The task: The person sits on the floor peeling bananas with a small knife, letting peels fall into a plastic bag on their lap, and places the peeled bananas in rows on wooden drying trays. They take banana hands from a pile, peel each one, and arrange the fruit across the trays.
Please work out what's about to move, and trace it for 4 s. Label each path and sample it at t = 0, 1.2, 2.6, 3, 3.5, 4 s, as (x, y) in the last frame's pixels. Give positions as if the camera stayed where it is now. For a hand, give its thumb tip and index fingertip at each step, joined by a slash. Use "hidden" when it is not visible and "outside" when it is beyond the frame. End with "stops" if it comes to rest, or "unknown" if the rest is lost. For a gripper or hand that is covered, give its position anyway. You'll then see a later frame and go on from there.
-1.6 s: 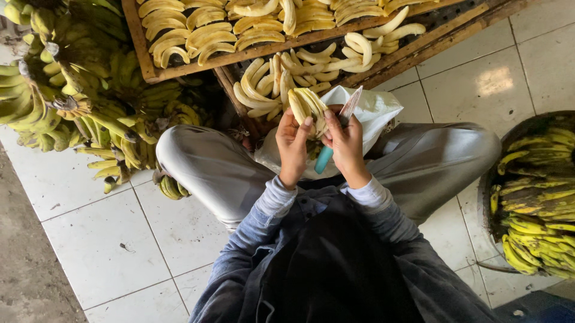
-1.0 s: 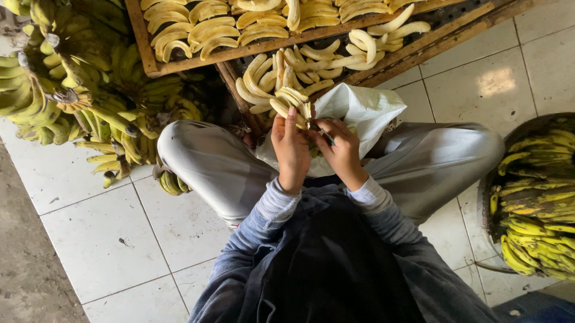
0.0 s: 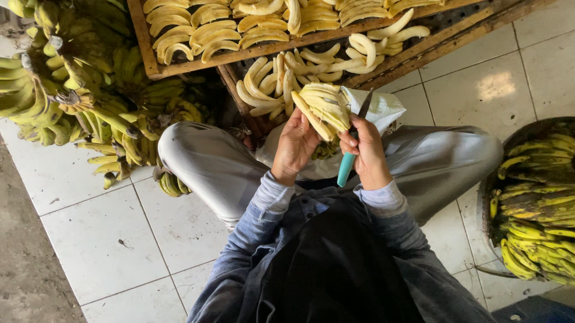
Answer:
knife with teal handle: (354, 139) (316, 156) hidden (330, 86) outside outside
banana peel: (329, 108) (329, 135) hidden hidden hidden hidden
peeled banana: (311, 115) (289, 117) (284, 127) (273, 110) (226, 3) (154, 24)
left hand: (299, 114)/(313, 101) (256, 96)/(271, 82) (255, 95)/(267, 95) (245, 80)/(263, 60) outside (110, 8)/(115, 1)
right hand: (355, 114)/(347, 124) (321, 164)/(316, 143) (278, 113)/(266, 97) (269, 82)/(261, 59) outside outside

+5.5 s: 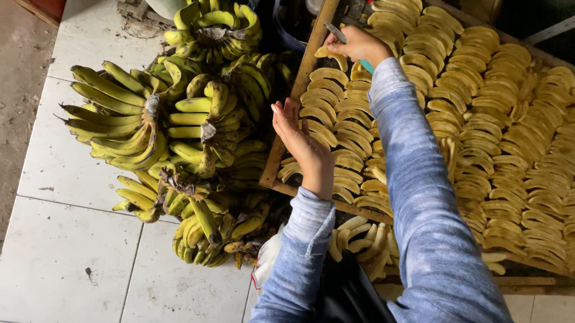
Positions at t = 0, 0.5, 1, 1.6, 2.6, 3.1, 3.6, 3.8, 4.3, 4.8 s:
knife with teal handle: (349, 48) (344, 42) (416, 98) (419, 246) (439, 260) (449, 268) (407, 296) (419, 299) (461, 292) (450, 265)
short peeled banana piece: hidden hidden hidden hidden hidden hidden (365, 206) (362, 205) (372, 221) (354, 216)
left hand: (276, 110)/(278, 101) (292, 113)/(291, 106) (308, 130)/(307, 116) (363, 139)/(365, 140) (354, 236)/(358, 227) (364, 231)/(374, 214) (354, 210)/(356, 196) (349, 208)/(353, 196) (357, 226)/(361, 215) (359, 249)/(362, 230)
right hand: (320, 47)/(320, 46) (321, 48)/(324, 44) (382, 93)/(384, 87) (397, 239)/(404, 238) (385, 234)/(406, 233) (416, 242)/(434, 239) (359, 267)/(362, 259) (360, 268)/(356, 261) (407, 253)/(401, 239) (432, 220)/(456, 214)

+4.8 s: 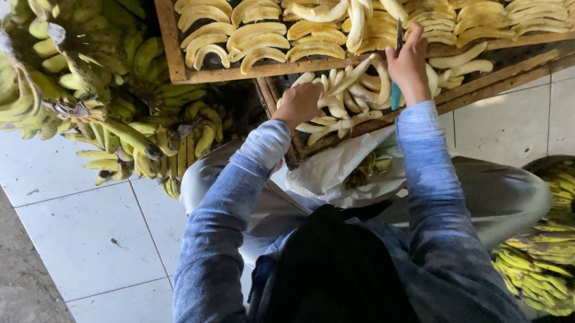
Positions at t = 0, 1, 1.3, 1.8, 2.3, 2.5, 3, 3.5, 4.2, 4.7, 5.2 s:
knife with teal handle: (397, 67) (359, 56) (359, 56) (359, 56) (359, 56) (359, 56) (359, 56) (359, 56) (359, 56) hidden hidden
short peeled banana piece: (304, 81) outside (253, 15) (200, 56) hidden hidden hidden hidden hidden hidden hidden
long banana slice: hidden outside outside outside (297, 4) (297, 3) outside (289, 18) outside outside outside
left hand: (322, 113)/(318, 92) outside outside outside outside outside outside outside outside outside outside
right hand: (389, 46)/(411, 21) outside (254, 13)/(249, 6) (216, 56)/(213, 53) (308, 4)/outside (323, 26)/(318, 7) (328, 20)/(319, 3) (309, 23)/(315, 19) outside unknown

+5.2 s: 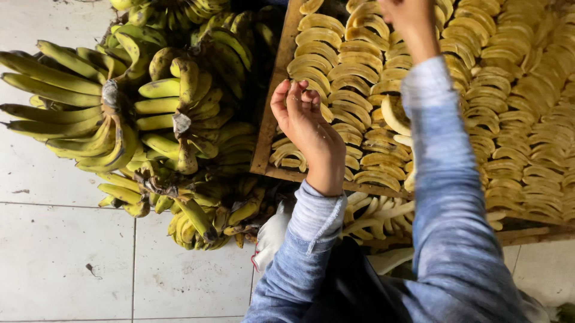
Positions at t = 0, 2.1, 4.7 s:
left hand: (292, 86)/(287, 84) (307, 81)/(301, 78) (262, 89)/(270, 80)
right hand: outside outside/(360, 0) (395, 69)/(397, 69)

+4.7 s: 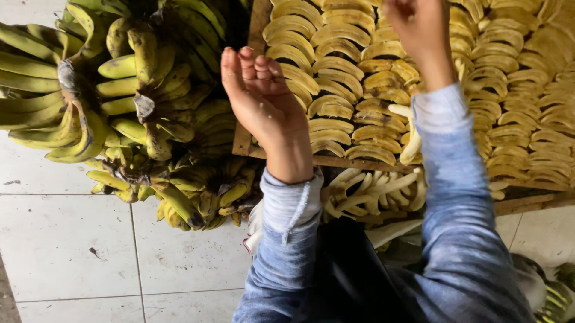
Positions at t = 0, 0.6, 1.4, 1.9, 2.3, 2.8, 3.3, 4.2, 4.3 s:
long yellow banana slice: hidden hidden hidden hidden hidden (403, 19) (411, 86) stops
thin banana slice: hidden hidden hidden hidden hidden hidden hidden (462, 12) outside
left hand: (226, 63)/(235, 52) (265, 65)/(275, 61) (282, 50)/(284, 45) (282, 37)/(282, 34) (297, 32)/(297, 29) (277, 32)/(278, 28) (320, 49)/(323, 47) (311, 94)/(313, 86) (277, 83)/(277, 75)
right hand: (387, 28)/(389, 28) (409, 113)/(419, 106) unknown

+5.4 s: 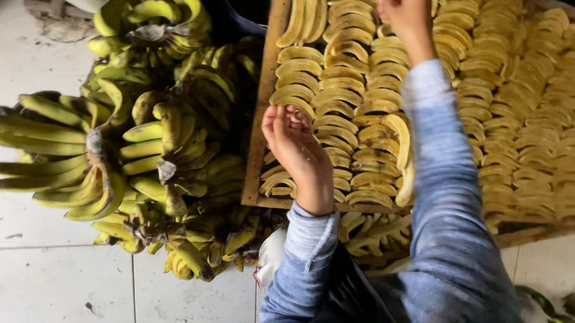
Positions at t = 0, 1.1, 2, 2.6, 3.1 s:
left hand: (279, 111)/(276, 108) (302, 113)/(303, 109) (304, 109)/(304, 105) (297, 97)/(295, 95) (287, 107)/(287, 103)

